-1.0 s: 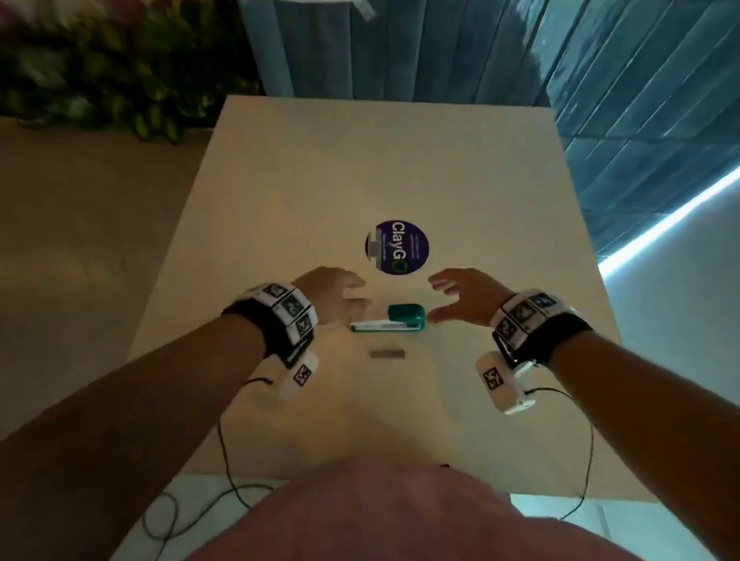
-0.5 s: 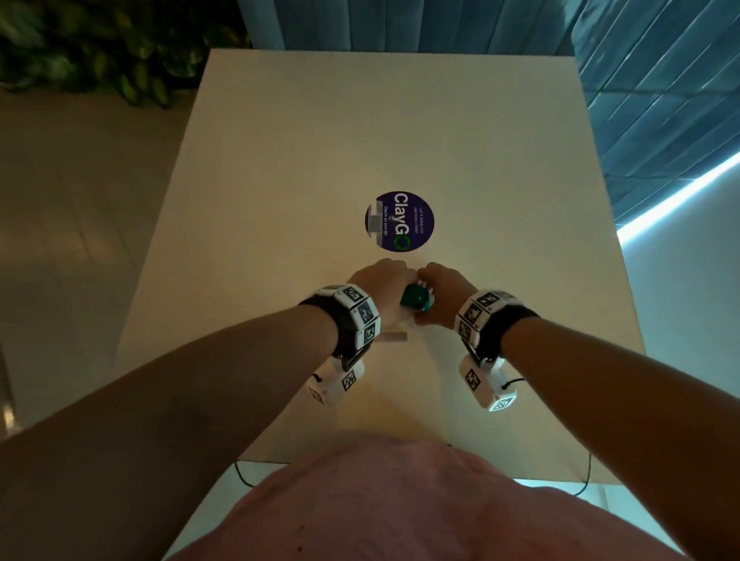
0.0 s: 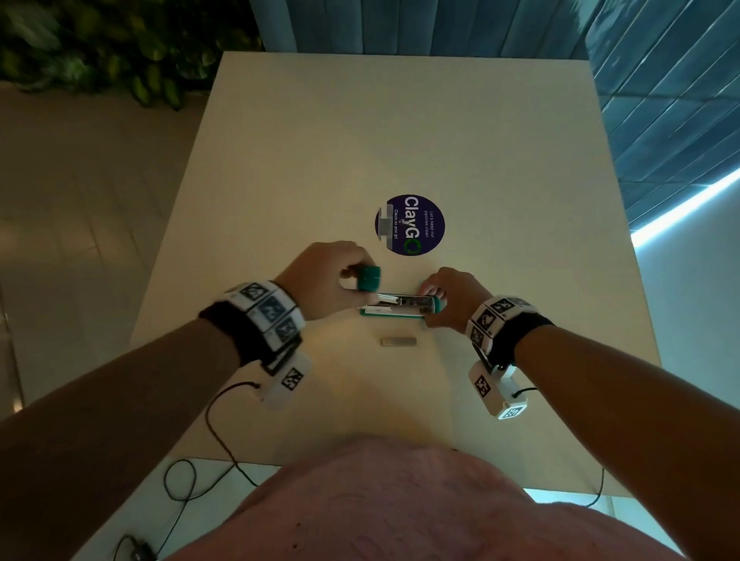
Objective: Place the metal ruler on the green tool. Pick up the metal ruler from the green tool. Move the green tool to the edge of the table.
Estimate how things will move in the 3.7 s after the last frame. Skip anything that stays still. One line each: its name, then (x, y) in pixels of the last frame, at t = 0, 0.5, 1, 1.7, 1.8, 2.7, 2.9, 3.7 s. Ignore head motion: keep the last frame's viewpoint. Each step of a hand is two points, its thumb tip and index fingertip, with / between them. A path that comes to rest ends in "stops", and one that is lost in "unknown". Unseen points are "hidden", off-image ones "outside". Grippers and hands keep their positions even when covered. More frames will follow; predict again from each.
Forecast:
green stapler: (395, 302) (374, 302) (371, 302) (363, 302) (362, 302) (363, 302) (365, 303) (413, 293)
metal strip of staples: (399, 341) (399, 341) (402, 325) (407, 300) (407, 298) (407, 299) (408, 301) hidden
left hand: (376, 301)/(373, 276) (317, 314)/(316, 298) (309, 317)/(306, 297) (309, 318)/(306, 296) (308, 317)/(307, 295) (308, 317)/(307, 296) (309, 317)/(307, 295) (406, 304)/(411, 278)
right hand: (424, 324)/(421, 297) (426, 323)/(421, 297) (388, 364)/(382, 337) (400, 304)/(393, 299) (402, 300)/(394, 294) (401, 298)/(390, 293) (410, 317)/(407, 279) (425, 316)/(422, 295)

